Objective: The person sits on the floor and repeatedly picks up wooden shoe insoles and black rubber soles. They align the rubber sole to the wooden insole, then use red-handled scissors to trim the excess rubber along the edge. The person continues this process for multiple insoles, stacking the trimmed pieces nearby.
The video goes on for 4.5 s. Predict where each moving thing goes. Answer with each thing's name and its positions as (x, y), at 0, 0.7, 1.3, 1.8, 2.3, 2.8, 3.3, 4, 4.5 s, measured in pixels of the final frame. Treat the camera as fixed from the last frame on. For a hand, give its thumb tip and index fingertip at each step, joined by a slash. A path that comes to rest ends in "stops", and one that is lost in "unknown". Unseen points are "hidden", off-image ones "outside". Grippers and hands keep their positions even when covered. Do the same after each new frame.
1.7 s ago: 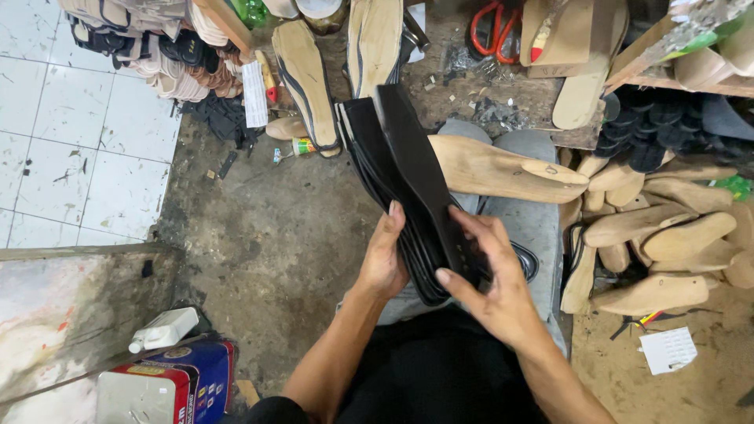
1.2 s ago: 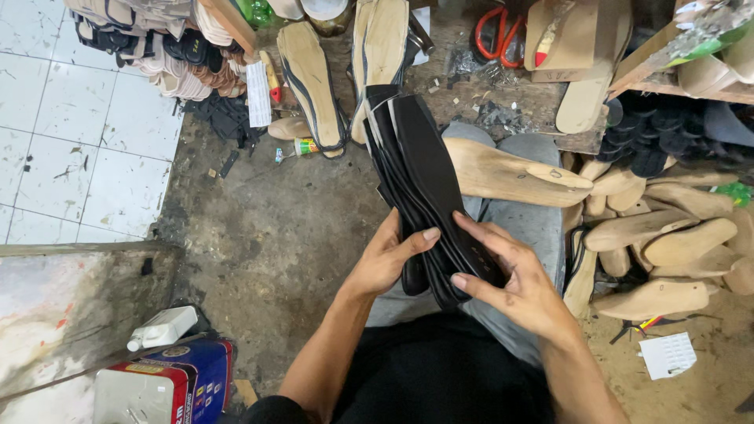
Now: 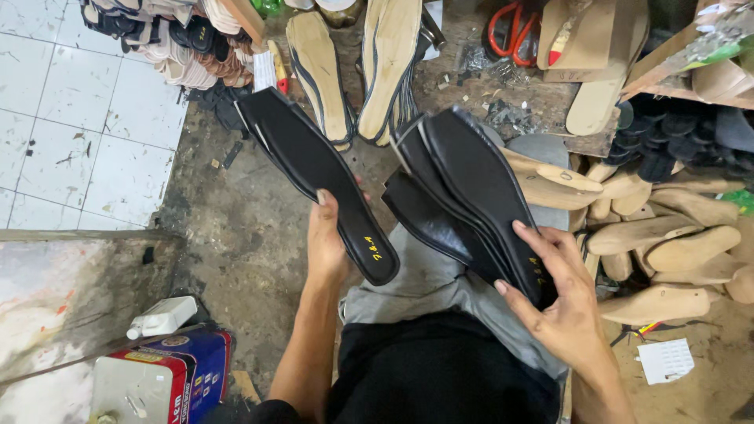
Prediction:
thick stack of black insoles: (477, 200) (457, 164) (485, 172) (600, 13) (595, 32) stops
small stack of black insoles with tan undersides: (316, 183) (417, 202) (417, 202) (457, 228) (449, 225) (439, 179) (379, 158) (319, 99) (360, 41)
wooden shoe last: (536, 183) (536, 183) (536, 183) (536, 183) (536, 183) (510, 176) (506, 185) (507, 180) (510, 181)
left hand: (316, 196)/(351, 182) (446, 240)/(466, 197) (436, 195)/(415, 138) (430, 220)/(417, 206) (420, 199)/(425, 186) (417, 165)/(433, 150) (403, 175)/(354, 133) (318, 100)/(327, 84) (363, 83)/(359, 12)
right hand: (498, 285)/(517, 223) (445, 290)/(484, 204) (506, 265)/(529, 194) (592, 98)/(628, 31) (565, 116)/(587, 71) (522, 209)/(537, 183) (518, 240)/(528, 189) stops

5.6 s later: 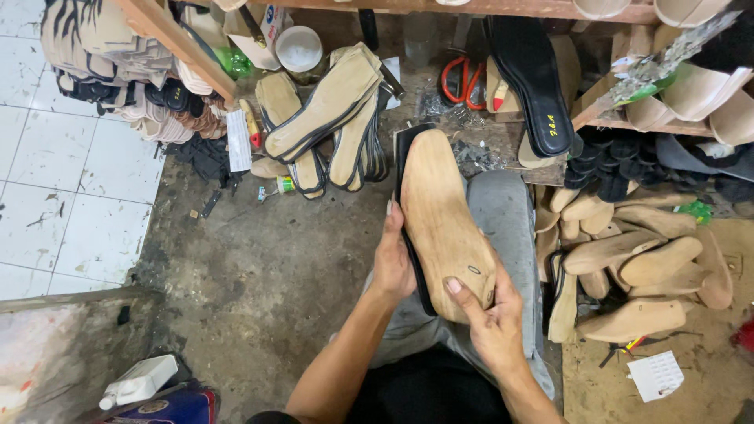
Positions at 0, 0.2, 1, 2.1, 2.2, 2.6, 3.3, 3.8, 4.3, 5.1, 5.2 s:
single black insole with tan underside: (408, 218) (409, 210) hidden (421, 157) (420, 153) (461, 148) (479, 211) (482, 206) (472, 206) (480, 204) (479, 205)
wooden shoe last: (445, 226) (448, 227) (423, 190) (451, 229) (449, 229) (480, 216) (476, 200) (477, 215) (471, 193) (479, 210) (481, 193)
left hand: (392, 209)/(416, 188) (407, 213)/(424, 184) (387, 152)/(437, 146) (406, 189)/(434, 178) (405, 192)/(436, 180) (494, 226)/(482, 170) (503, 249)/(522, 222) (470, 164)/(499, 146) (473, 217)/(475, 205) stops
right hand: (450, 282)/(474, 239) (450, 283)/(472, 244) (463, 277)/(473, 240) (477, 335)/(460, 271) (476, 333)/(461, 269) (508, 303)/(476, 262) (540, 257)/(537, 232) (512, 259)/(474, 212) (524, 233)/(497, 209) (462, 134)/(467, 118) (464, 136)/(472, 125)

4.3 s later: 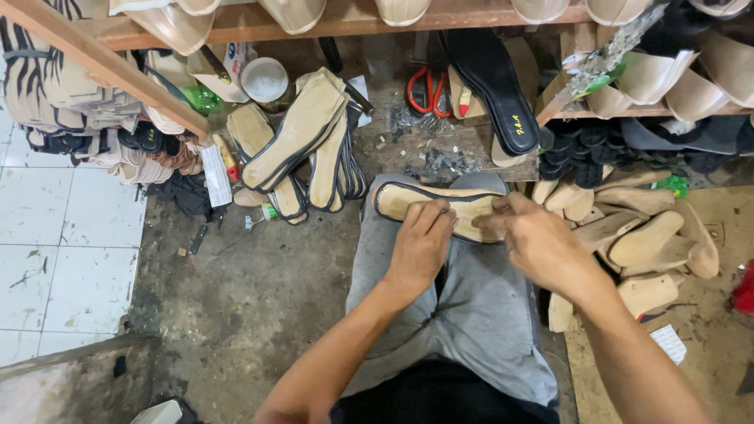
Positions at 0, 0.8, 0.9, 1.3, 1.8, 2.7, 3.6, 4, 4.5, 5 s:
wooden shoe last: (448, 200) (458, 217) (457, 200) (453, 194) (455, 195) (433, 206) (443, 207) (451, 210) (454, 197) (458, 194)
black-handled cobbler's hammer: (358, 98) (358, 98) (358, 98) (358, 98) (358, 98) hidden (351, 82) (360, 67) (365, 56) (507, 229)
right hand: (504, 233)/(475, 213) (435, 141)/(438, 126) (436, 144)/(443, 133) (477, 207)/(476, 196) (465, 223)/(462, 212) (356, 90)/(353, 90) (349, 91)/(344, 70) (353, 75)/(352, 60) (387, 61)/(393, 50) (558, 207)/(526, 194)

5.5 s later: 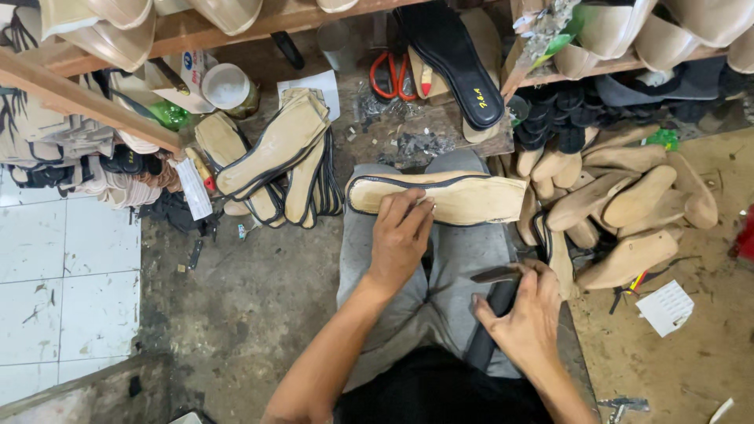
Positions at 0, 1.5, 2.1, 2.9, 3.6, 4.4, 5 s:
single black insole with tan underside: (436, 198) (443, 186) (442, 189) (444, 187) (453, 145) (361, 129) (298, 118)
wooden shoe last: (436, 184) (443, 173) (441, 175) (444, 174) (468, 180) (371, 193) (346, 198)
black-handled cobbler's hammer: (495, 306) (500, 239) (499, 241) (478, 243) (490, 350) stops
left hand: (430, 214)/(431, 201) (444, 201)/(441, 180) (445, 202)/(433, 164) (447, 221)/(435, 170) (454, 216)/(441, 159) (325, 146)/(365, 135) (307, 161)/(344, 145)
right hand: (477, 300)/(517, 263) (480, 253)/(484, 244) (480, 256)/(483, 244) (466, 268)/(473, 253) (500, 291)/(529, 237) (448, 125)/(430, 126) (406, 88)/(396, 83)

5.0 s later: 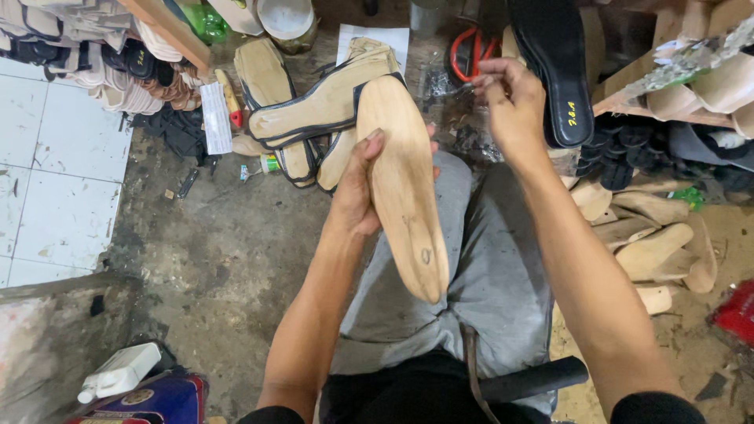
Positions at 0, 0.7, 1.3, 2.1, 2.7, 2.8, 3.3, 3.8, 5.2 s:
single black insole with tan underside: (377, 82) (415, 170) (405, 169) (475, 192) (531, 218) (531, 218) (523, 208) (504, 205) (481, 187)
wooden shoe last: (403, 188) (416, 257) (408, 258) (469, 289) (493, 334) (494, 334) (476, 308) (450, 285) (473, 278)
red-handled scissors: (472, 49) (475, 46) (510, 126) (521, 358) (536, 321) (535, 311) (542, 278) (558, 271) (551, 260)
left hand: (375, 138)/(413, 127) (406, 221)/(435, 197) (396, 219)/(428, 202) (476, 231)/(474, 206) (523, 260)/(528, 244) (526, 262)/(530, 245) (517, 253)/(520, 235) (509, 254)/(512, 239) (503, 221)/(511, 202)
right hand: (491, 80)/(481, 70) (465, 53)/(483, 23) (475, 166)/(499, 144) (465, 392)/(495, 340) (518, 324)/(547, 286) (518, 308)/(539, 292) (527, 288)/(547, 288) (535, 287)/(572, 281) (534, 275)/(555, 248)

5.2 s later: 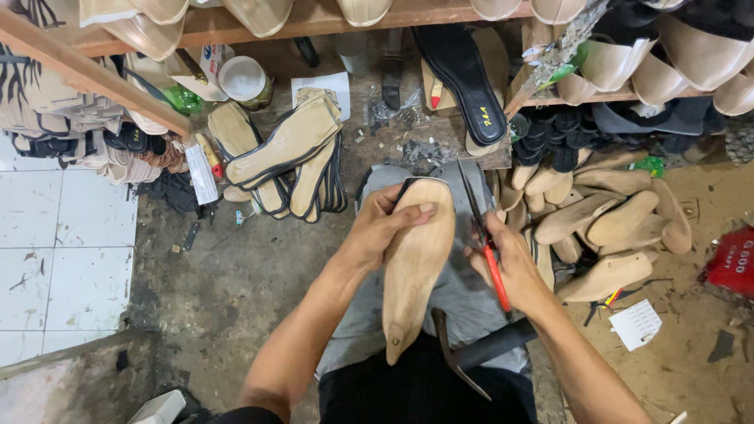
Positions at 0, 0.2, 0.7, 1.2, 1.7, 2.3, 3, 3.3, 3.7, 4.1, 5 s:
single black insole with tan underside: (408, 188) (411, 189) (405, 175) (399, 161) (393, 147) (391, 143) hidden hidden hidden hidden hidden
wooden shoe last: (416, 264) (419, 267) (411, 219) (455, 246) (327, 163) (337, 147) (350, 152) (346, 150) (334, 160) (336, 171) (374, 163)
red-handled scissors: (484, 239) (475, 236) (544, 244) (536, 182) (448, 240) (458, 241) (457, 224) (451, 231) (448, 203) (397, 115) (400, 114)
left hand: (429, 213)/(436, 196) (431, 213)/(437, 199) (346, 186)/(348, 170) (456, 320)/(462, 279) (409, 199)/(389, 179) (409, 205)/(396, 177) (411, 210)/(397, 180) (408, 210)/(395, 182) (394, 209)/(381, 183) (390, 207)/(376, 187) (429, 216)/(411, 187)
right hand: (473, 254)/(485, 228) (467, 249)/(484, 249) (476, 271)/(503, 249) (500, 212)/(503, 200) (431, 249)/(434, 236) (442, 243)/(467, 252) (447, 236)/(455, 241) (437, 241)/(456, 236) (444, 215)/(454, 215) (395, 136)/(403, 123) outside

